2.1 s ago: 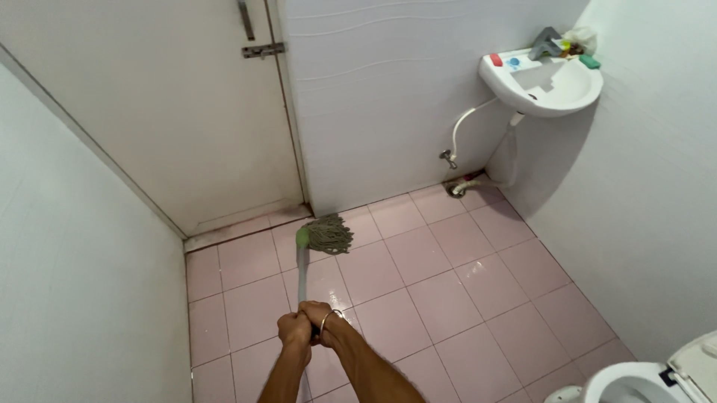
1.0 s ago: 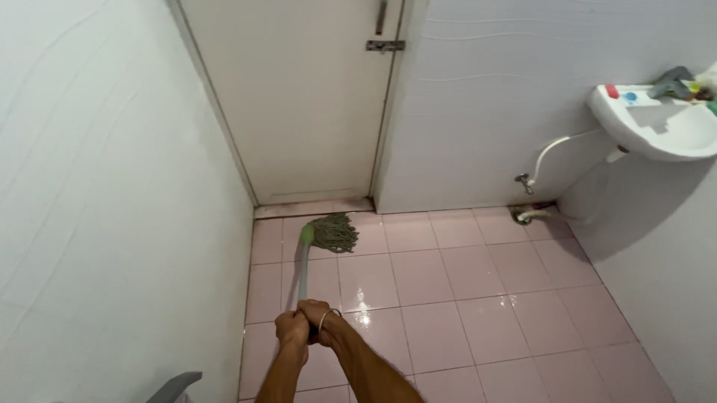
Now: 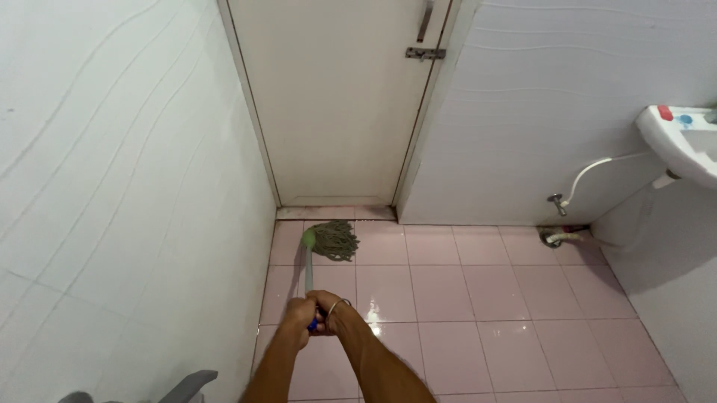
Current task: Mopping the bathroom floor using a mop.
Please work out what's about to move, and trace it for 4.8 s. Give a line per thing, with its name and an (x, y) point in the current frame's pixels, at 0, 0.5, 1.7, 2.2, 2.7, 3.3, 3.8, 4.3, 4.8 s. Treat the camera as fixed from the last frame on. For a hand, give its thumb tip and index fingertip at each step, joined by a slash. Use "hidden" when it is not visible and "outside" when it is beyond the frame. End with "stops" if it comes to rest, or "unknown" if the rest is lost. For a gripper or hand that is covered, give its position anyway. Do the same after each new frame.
string mop with grey pole and blue grip: (309, 254) (339, 260) (544, 320) (663, 391) outside outside (563, 347) (510, 317) (496, 329)
left hand: (314, 300)/(319, 309) (355, 315)/(363, 329) (545, 385)/outside outside outside outside (526, 393)/outside (487, 370)/(491, 387) (503, 397)/outside
right hand: (306, 291)/(316, 304) (348, 310)/(347, 323) (535, 374)/(528, 388) outside outside outside (523, 383)/(515, 387) (483, 359)/(477, 371) (489, 379)/(485, 395)

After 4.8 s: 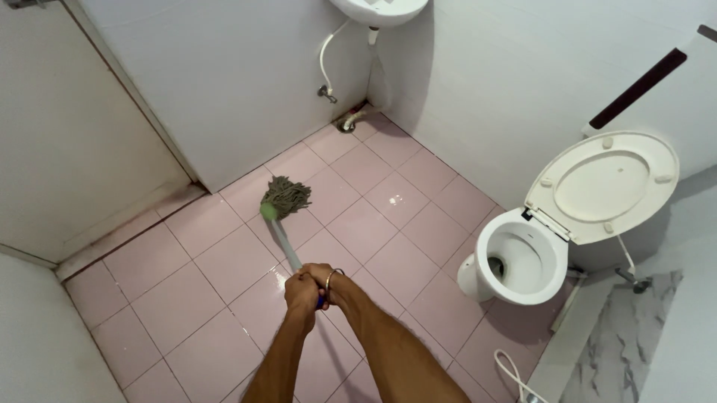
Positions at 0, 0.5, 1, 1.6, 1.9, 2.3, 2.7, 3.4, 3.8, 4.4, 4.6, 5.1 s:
string mop with grey pole and blue grip: (278, 229) (326, 232) (367, 228) (339, 226) (307, 228) (272, 216) (268, 215) (256, 191) (328, 190) (331, 190) (298, 190) (186, 197)
left hand: (306, 273)/(317, 279) (350, 283)/(360, 292) (376, 279)/(384, 293) (320, 269)/(320, 274) (262, 254)/(271, 251) (179, 212)/(202, 221) (185, 206)/(193, 217) (220, 166)/(221, 180) (306, 168)/(305, 181) (310, 167)/(308, 183) (275, 168)/(274, 185) (139, 176)/(146, 198)
right hand: (299, 268)/(303, 281) (343, 276)/(342, 290) (370, 274)/(365, 285) (330, 274)/(323, 250) (280, 263)/(275, 239) (231, 233)/(233, 225) (224, 226)/(227, 225) (263, 199)/(270, 201) (330, 194)/(337, 196) (332, 192)/(337, 196) (302, 190)/(307, 195) (195, 200)/(202, 202)

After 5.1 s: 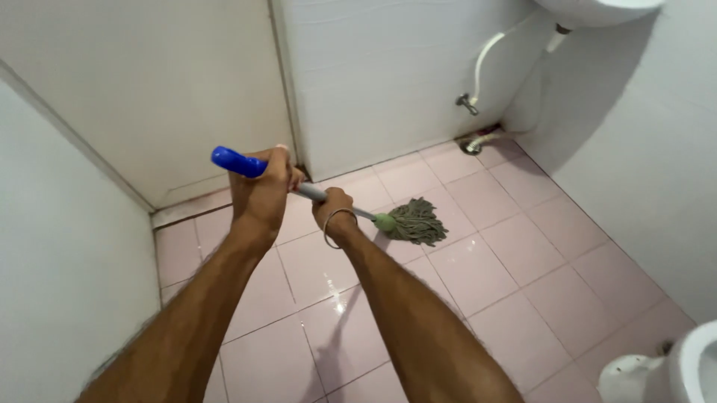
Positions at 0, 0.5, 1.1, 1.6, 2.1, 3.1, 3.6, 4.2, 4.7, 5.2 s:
string mop with grey pole and blue grip: (316, 194) (237, 197) (327, 206) (477, 221) (589, 247) (411, 204) (267, 199) (174, 216) (173, 193) (197, 232)
left hand: (283, 150)/(284, 182) (181, 160)/(181, 183) (284, 174)/(282, 193) (469, 183)/(468, 200) (614, 203)/(602, 223) (405, 152)/(398, 176) (234, 150)/(230, 179) (116, 155)/(105, 196) (129, 122)/(121, 151) (104, 109)/(94, 136)
right hand: (314, 199)/(320, 203) (243, 205)/(252, 205) (331, 215)/(335, 215) (465, 228)/(468, 229) (560, 247)/(563, 253) (397, 211)/(402, 219) (268, 211)/(276, 214) (174, 217)/(185, 222) (174, 201)/(193, 205) (144, 187)/(174, 193)

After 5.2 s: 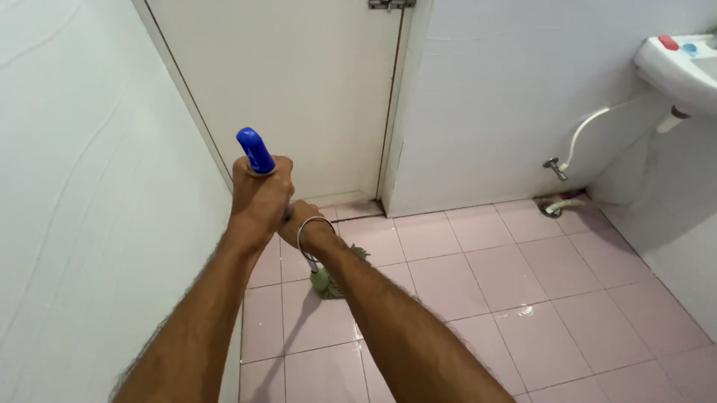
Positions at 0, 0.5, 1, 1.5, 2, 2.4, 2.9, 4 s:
string mop with grey pole and blue grip: (315, 270) (317, 267) (312, 269) (307, 264) (312, 264) (321, 272) (334, 272) (321, 271)
left hand: (284, 163)/(277, 186) (288, 160)/(282, 187) (285, 161)/(280, 190) (287, 161)/(282, 190) (293, 160)/(288, 189) (295, 165)/(293, 196) (308, 162)/(309, 192) (316, 166)/(314, 197)
right hand: (271, 217)/(288, 224) (274, 218)/(285, 226) (269, 216)/(281, 221) (264, 210)/(275, 216) (267, 216)/(278, 221) (269, 223)/(282, 229) (278, 216)/(288, 225) (282, 229)/(293, 231)

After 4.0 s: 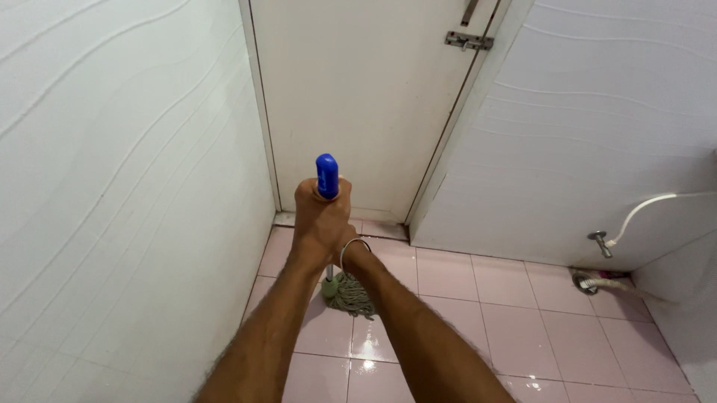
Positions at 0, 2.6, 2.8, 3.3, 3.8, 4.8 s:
string mop with grey pole and blue grip: (329, 280) (352, 298) (357, 301) (368, 298) (376, 305) (307, 305)
left hand: (345, 184)/(337, 210) (372, 193)/(366, 221) (378, 194)/(372, 224) (382, 195)/(380, 225) (380, 212)/(377, 244) (297, 273)/(302, 310)
right hand: (307, 233)/(317, 237) (321, 248)/(326, 235) (323, 251)/(326, 236) (327, 255)/(331, 244) (327, 269)/(330, 257) (282, 304)/(289, 309)

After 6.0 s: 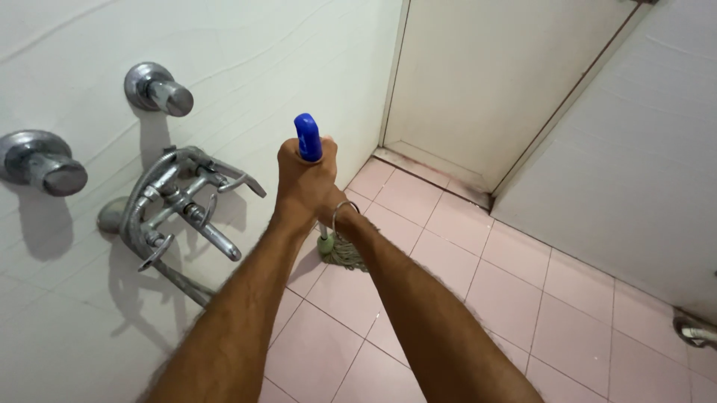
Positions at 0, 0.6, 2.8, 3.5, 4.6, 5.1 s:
string mop with grey pole and blue grip: (325, 238) (329, 236) (317, 255) (369, 297) outside outside
left hand: (329, 141)/(320, 172) (325, 135)/(319, 164) (314, 155)/(308, 191) (297, 283)/(303, 325) outside unknown
right hand: (289, 185)/(292, 185) (290, 194)/(294, 193) (279, 214)/(283, 209) (275, 298)/(280, 296) outside outside

